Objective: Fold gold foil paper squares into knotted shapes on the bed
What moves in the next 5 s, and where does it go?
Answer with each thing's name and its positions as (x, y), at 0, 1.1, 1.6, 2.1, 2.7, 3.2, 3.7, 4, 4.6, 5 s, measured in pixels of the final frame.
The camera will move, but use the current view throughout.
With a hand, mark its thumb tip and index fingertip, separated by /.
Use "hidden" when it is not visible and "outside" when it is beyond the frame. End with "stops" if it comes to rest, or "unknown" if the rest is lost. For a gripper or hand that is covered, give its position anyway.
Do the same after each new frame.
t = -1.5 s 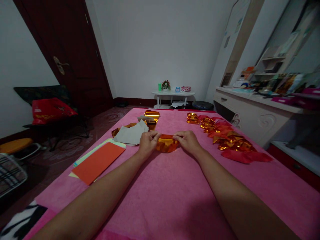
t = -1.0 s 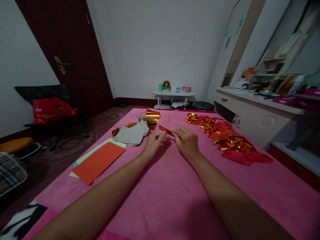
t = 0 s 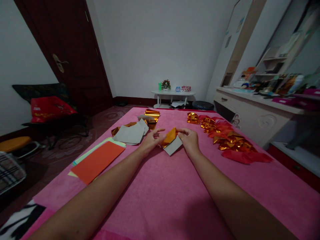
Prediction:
gold foil paper square: (171, 141) (168, 140) (168, 142) (169, 143) (169, 144) (169, 144) (169, 142) (169, 142) (169, 142) (166, 134)
left hand: (167, 137)/(166, 130) (164, 138)/(165, 136) (164, 140)/(165, 137) (164, 134)/(168, 137) (164, 144)/(160, 128) (157, 146)/(167, 146) (165, 139)/(161, 145) (164, 143)/(161, 141) (166, 146)/(161, 132) (164, 134)/(163, 133)
right hand: (179, 133)/(176, 129) (175, 134)/(173, 128) (174, 139)/(172, 128) (174, 135)/(173, 136) (178, 141)/(177, 139) (184, 155)/(176, 148) (176, 143)/(182, 147) (177, 144)/(179, 145) (173, 147)/(178, 145) (172, 134)/(175, 136)

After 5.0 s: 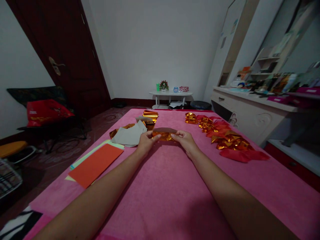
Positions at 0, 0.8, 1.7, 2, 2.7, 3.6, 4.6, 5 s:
gold foil paper square: (164, 135) (169, 140) (170, 139) (170, 137) (166, 130) (162, 131) (168, 136) (179, 147)
left hand: (162, 135)/(161, 134) (165, 138)/(166, 141) (164, 138)/(160, 146) (166, 138)/(163, 149) (160, 133)/(158, 142) (169, 135)/(167, 146) (161, 134)/(161, 140) (175, 147)/(176, 140)
right hand: (170, 135)/(174, 137) (166, 140)/(166, 136) (174, 136)/(178, 140) (178, 129)/(178, 135) (180, 127)/(180, 138) (170, 132)/(172, 139) (173, 134)/(174, 141) (183, 144)/(183, 141)

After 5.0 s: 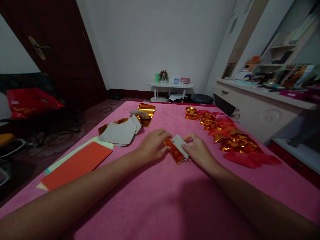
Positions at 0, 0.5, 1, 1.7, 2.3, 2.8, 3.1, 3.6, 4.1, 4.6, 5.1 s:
gold foil paper square: (178, 149) (178, 148) (180, 147) (179, 147) (181, 146) (176, 147) (175, 146) (175, 146) (177, 148) (186, 165) (183, 166)
left hand: (173, 149)/(174, 140) (178, 160)/(182, 159) (179, 153)/(178, 158) (179, 154)/(176, 154) (184, 157)/(183, 158) (174, 161)/(175, 160) (175, 161)/(176, 161) (178, 163)/(179, 163) (181, 163)/(175, 160) (177, 156)/(172, 155) (176, 153)/(174, 153)
right hand: (182, 145)/(182, 141) (191, 154)/(183, 155) (187, 159)/(187, 161) (189, 159)/(185, 158) (195, 162)/(186, 157) (185, 157)/(182, 159) (179, 154)/(178, 154) (177, 152)/(178, 147) (172, 141)/(171, 138) (197, 161)/(200, 163) (189, 164)/(189, 160)

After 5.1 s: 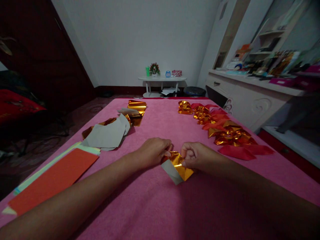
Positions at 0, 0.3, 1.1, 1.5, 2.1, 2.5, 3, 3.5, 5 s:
gold foil paper square: (177, 167) (170, 162) (172, 160) (172, 156) (171, 156) (170, 158) (171, 157) (172, 157) (182, 153)
left hand: (169, 153)/(167, 153) (169, 147)/(173, 151) (165, 149)/(172, 148) (175, 175)/(176, 174) (173, 172)/(176, 173) (150, 159)/(160, 159) (161, 170)/(176, 169) (162, 165)/(174, 169) (170, 149)/(182, 150)
right hand: (183, 164)/(183, 159) (184, 166)/(180, 169) (183, 164)/(170, 161) (179, 163)/(176, 169) (179, 162)/(176, 164) (177, 164)/(177, 164) (179, 164)/(176, 164) (177, 165)/(177, 169) (198, 158)/(190, 158)

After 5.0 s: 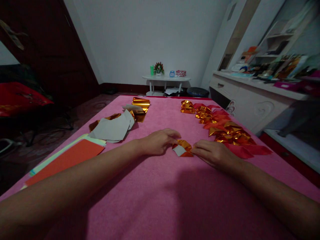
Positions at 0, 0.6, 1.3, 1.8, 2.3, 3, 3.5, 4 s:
gold foil paper square: (182, 148) (184, 161) (181, 162) (183, 158) (181, 155) (179, 153) (170, 141) (171, 142)
left hand: (171, 144)/(183, 146) (171, 163)/(178, 162) (173, 167)/(177, 168) (175, 161)/(180, 160) (173, 154)/(171, 158) (176, 157)/(171, 151) (166, 142)/(165, 141) (167, 141)/(165, 140)
right hand: (198, 153)/(191, 153) (200, 160)/(185, 158) (195, 166)/(189, 165) (196, 166)/(188, 163) (192, 157)/(192, 163) (184, 157)/(189, 156) (176, 144)/(178, 144) (176, 143)/(179, 143)

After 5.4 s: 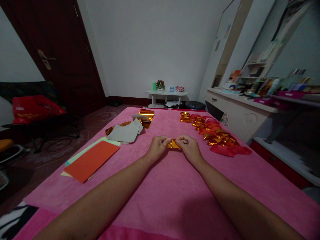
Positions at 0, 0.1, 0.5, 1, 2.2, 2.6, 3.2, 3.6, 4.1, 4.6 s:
left hand: (171, 139)/(168, 147) (171, 138)/(168, 146) (174, 143)/(173, 145) (173, 146)/(175, 140) (168, 141)/(165, 144) (167, 140)/(163, 145) (167, 137)/(166, 146) (166, 136)/(165, 145) stops
right hand: (177, 140)/(177, 141) (177, 139)/(178, 139) (178, 139)/(180, 142) (179, 138)/(179, 142) (179, 140)/(179, 147) (178, 141)/(177, 145) (178, 141)/(178, 148) (177, 142)/(177, 148) (176, 142)/(175, 151) (178, 140)/(176, 151)

